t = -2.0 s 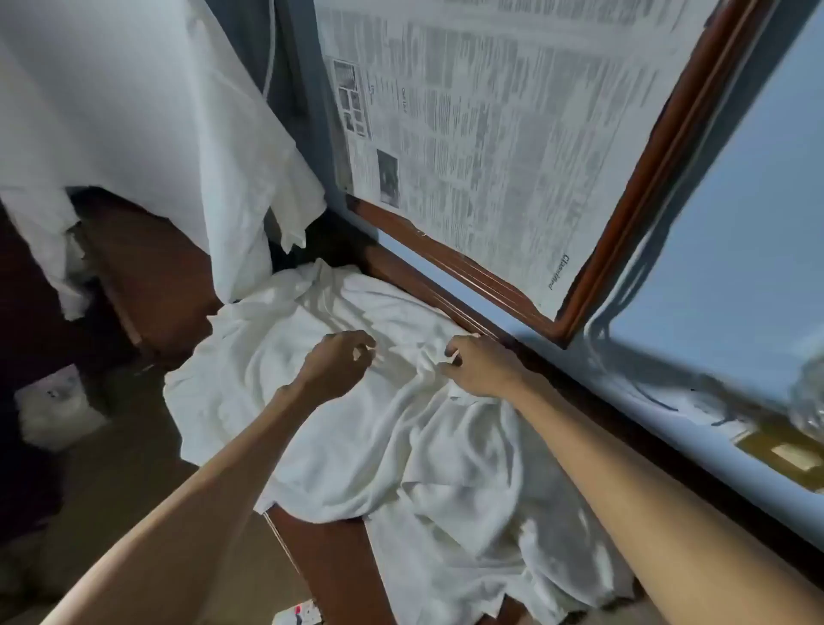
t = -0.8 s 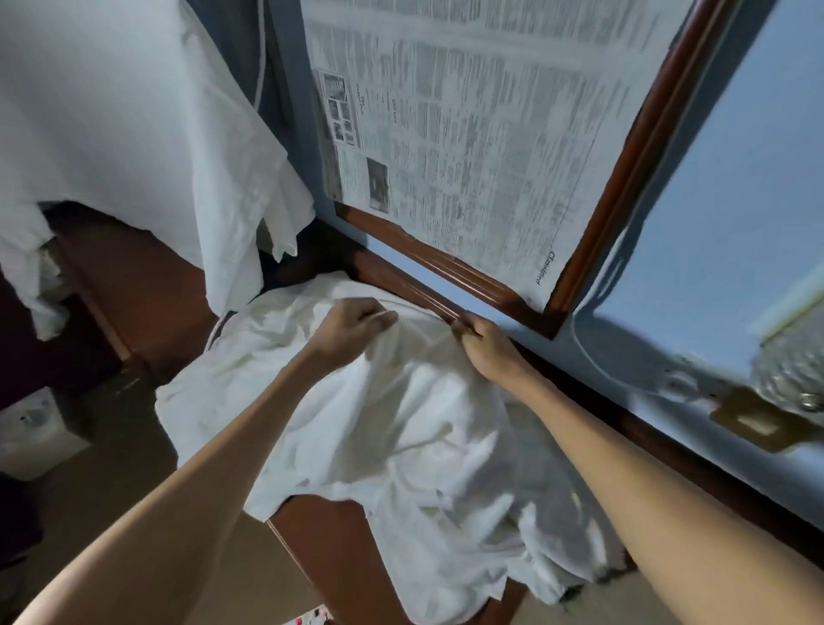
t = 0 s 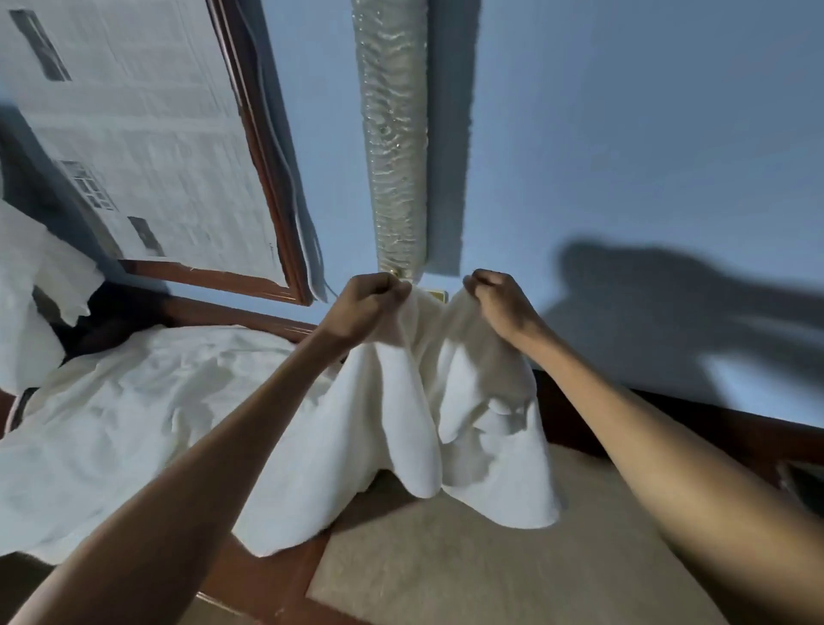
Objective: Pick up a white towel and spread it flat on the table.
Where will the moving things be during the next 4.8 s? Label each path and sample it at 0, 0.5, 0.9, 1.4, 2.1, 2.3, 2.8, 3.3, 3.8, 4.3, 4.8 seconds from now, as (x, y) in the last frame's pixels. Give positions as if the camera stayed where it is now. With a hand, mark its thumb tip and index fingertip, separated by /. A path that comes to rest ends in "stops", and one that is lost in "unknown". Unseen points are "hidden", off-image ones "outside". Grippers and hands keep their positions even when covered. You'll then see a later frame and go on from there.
white towel with gold lettering: (412, 412) (516, 508) (501, 557) (486, 565) (490, 501) (523, 482) (639, 448) (578, 437) (560, 424) (530, 435) (577, 408)
left hand: (404, 290)/(391, 314) (495, 427)/(487, 441) (465, 515)/(458, 517) (488, 494)/(493, 495) (518, 370)/(505, 377) (545, 319)/(526, 333) (633, 235)/(615, 260) (598, 232)/(582, 249) (562, 263)/(528, 283) (575, 242)/(570, 250) (566, 212)/(535, 234)
right hand: (469, 284)/(487, 297) (594, 429)/(611, 448) (577, 550)/(585, 562) (513, 530)/(515, 507) (514, 410)/(528, 424) (560, 351)/(567, 376) (656, 220)/(672, 242) (608, 282)/(600, 266) (643, 207)/(654, 229) (573, 264)/(584, 276) (604, 239)/(600, 242)

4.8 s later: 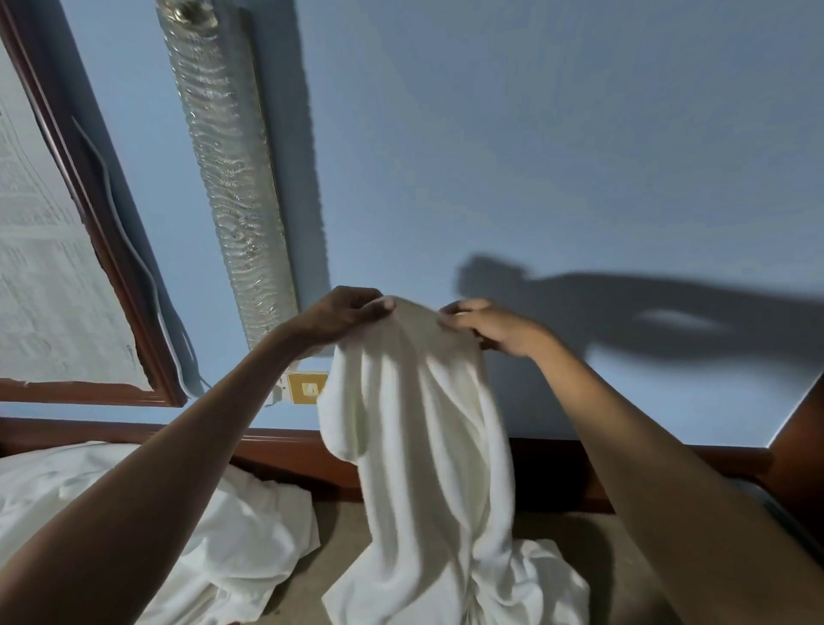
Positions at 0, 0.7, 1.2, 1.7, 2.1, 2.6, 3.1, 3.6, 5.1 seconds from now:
white towel with gold lettering: (431, 477) (448, 465) (436, 462) (440, 519) (450, 508) (459, 461) (445, 465) (426, 448) (414, 500)
left hand: (396, 303)/(372, 324) (371, 319)/(349, 340) (327, 289)/(330, 292) (397, 298)/(400, 293) (398, 295)/(400, 289) (332, 289)/(327, 288) (405, 291)/(387, 315) (360, 336)/(362, 341) (392, 380)/(387, 380)
right hand: (436, 319)/(435, 322) (499, 265)/(495, 287) (485, 265)/(497, 281) (406, 349)/(417, 352) (420, 313)/(423, 320) (436, 302)/(433, 310) (419, 287)/(430, 311) (425, 293)/(439, 316) (383, 341)/(425, 346)

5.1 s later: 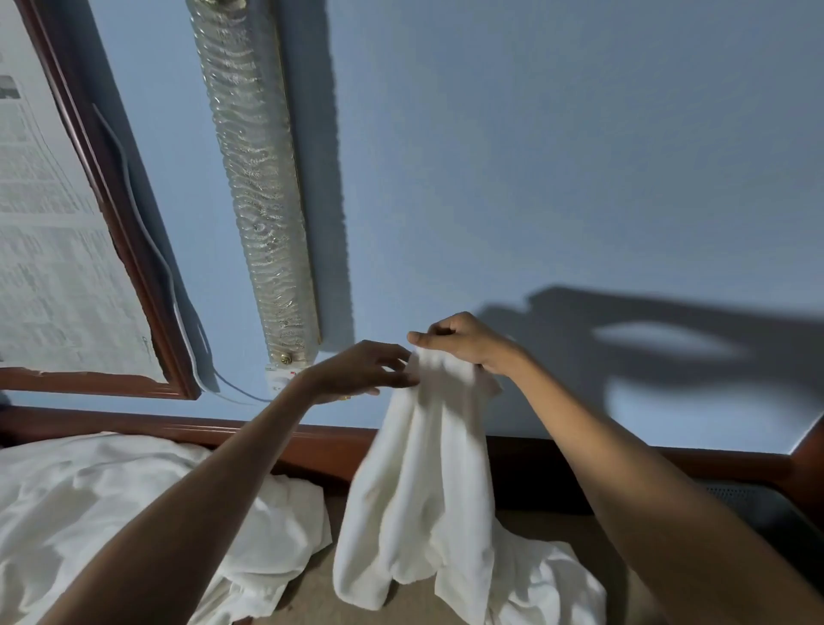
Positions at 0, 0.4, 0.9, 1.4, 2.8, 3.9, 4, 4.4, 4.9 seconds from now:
white towel with gold lettering: (440, 503) (433, 504) (424, 515) (413, 518) (416, 521) (400, 484) (410, 486) (402, 484) (399, 486)
left hand: (417, 378)/(411, 378) (378, 360)/(363, 370) (392, 359)/(388, 373) (379, 369)/(374, 388) (411, 406)/(397, 415) (389, 366)/(378, 381) (393, 363)/(382, 378) (357, 358)/(350, 365) (386, 358)/(384, 370)
right hand: (408, 338)/(452, 345) (412, 345)/(453, 351) (417, 351)/(444, 362) (399, 386)/(400, 391) (415, 417)/(423, 424) (411, 407)/(425, 390) (425, 418)/(428, 401) (424, 398)/(447, 424) (408, 390)/(421, 401)

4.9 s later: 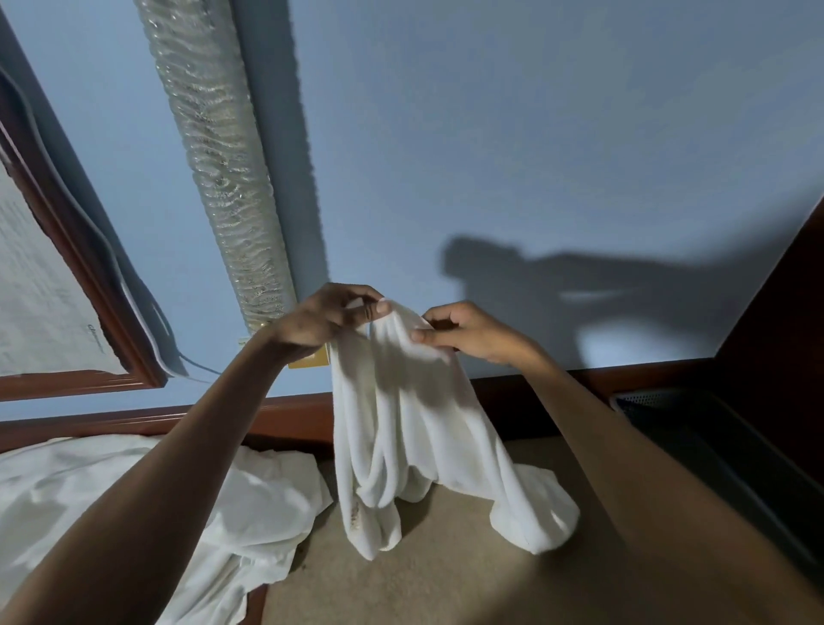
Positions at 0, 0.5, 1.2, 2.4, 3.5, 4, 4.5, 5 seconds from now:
white towel with gold lettering: (418, 425) (418, 413) (456, 410) (458, 445) (470, 448) (463, 449) (469, 469) (465, 469)
left hand: (390, 306)/(386, 319) (363, 315)/(349, 312) (431, 285)/(413, 312) (435, 352)/(422, 329) (456, 360)/(449, 366) (427, 338)/(431, 339) (466, 380)/(454, 366) (463, 366)/(457, 368)
right hand: (412, 336)/(428, 344) (448, 326)/(471, 350) (482, 349)/(503, 363) (475, 345)/(481, 361) (475, 356)/(479, 357) (494, 358)/(492, 361) (463, 345)/(451, 337) (467, 345)/(461, 336)

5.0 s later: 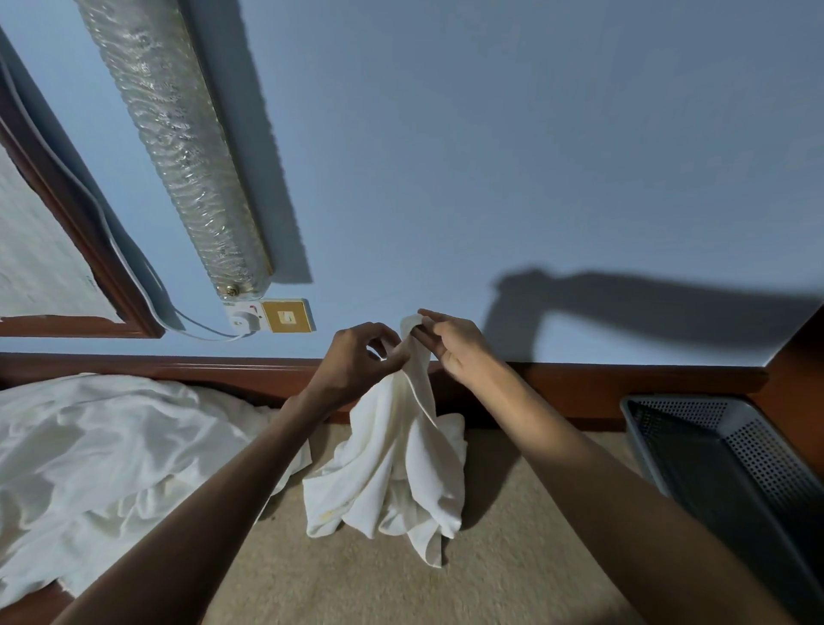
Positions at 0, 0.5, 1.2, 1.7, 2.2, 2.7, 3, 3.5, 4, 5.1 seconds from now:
white towel with gold lettering: (393, 457) (401, 442) (395, 364) (374, 364) (324, 383) (303, 437) (282, 495) outside outside outside
left hand: (403, 350)/(397, 351) (392, 312)/(395, 314) (309, 192)/(321, 189) (202, 194)/(218, 180) (22, 212)/(27, 186) outside outside outside outside outside
right hand: (423, 327)/(417, 316) (426, 335)/(426, 338) (429, 248)/(470, 253) (493, 301)/(536, 288) (537, 344)/(583, 354) (642, 309)/(651, 266) (688, 314)/(711, 259) outside outside outside

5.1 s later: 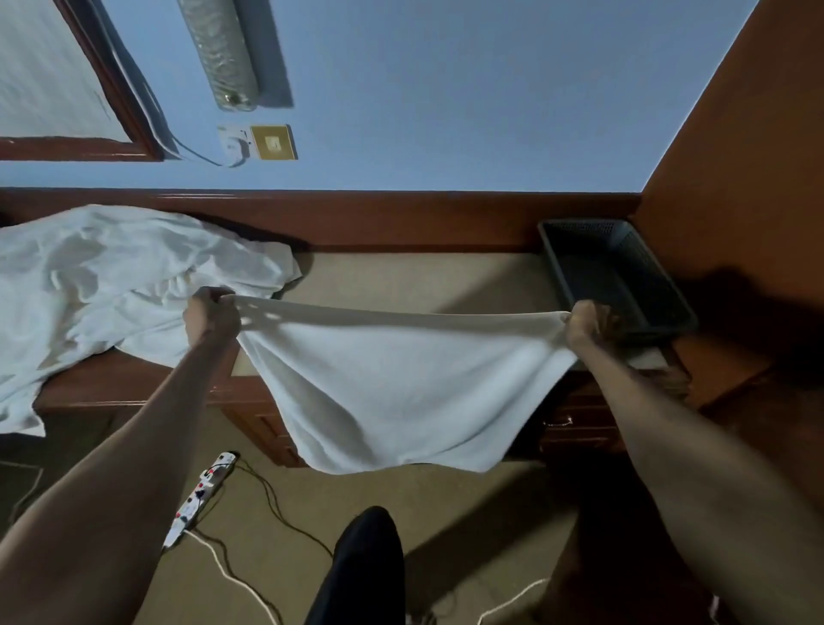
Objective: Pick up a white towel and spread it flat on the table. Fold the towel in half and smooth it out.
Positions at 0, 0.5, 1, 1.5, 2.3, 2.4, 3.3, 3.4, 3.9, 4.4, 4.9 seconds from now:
white towel with gold lettering: (402, 387) (404, 331) (399, 295) (401, 305) (407, 309) stops
left hand: (226, 302)/(230, 297) (259, 262)/(259, 252) (282, 213)/(286, 206) (300, 233)/(300, 228) (405, 264)/(400, 247) (406, 265)/(401, 247) (406, 263)/(400, 247) (406, 263)/(400, 247) (366, 266)/(362, 249) (358, 274)/(345, 261) (330, 276)/(320, 260)
right hand: (564, 318)/(576, 323) (536, 263)/(537, 271) (515, 218)/(516, 221) (492, 228)/(494, 234) (429, 266)/(433, 257) (433, 267)/(437, 255) (469, 258)/(478, 248) (463, 252)/(476, 248) (419, 263)/(427, 253) (407, 266)/(415, 257) (389, 276)/(396, 265)

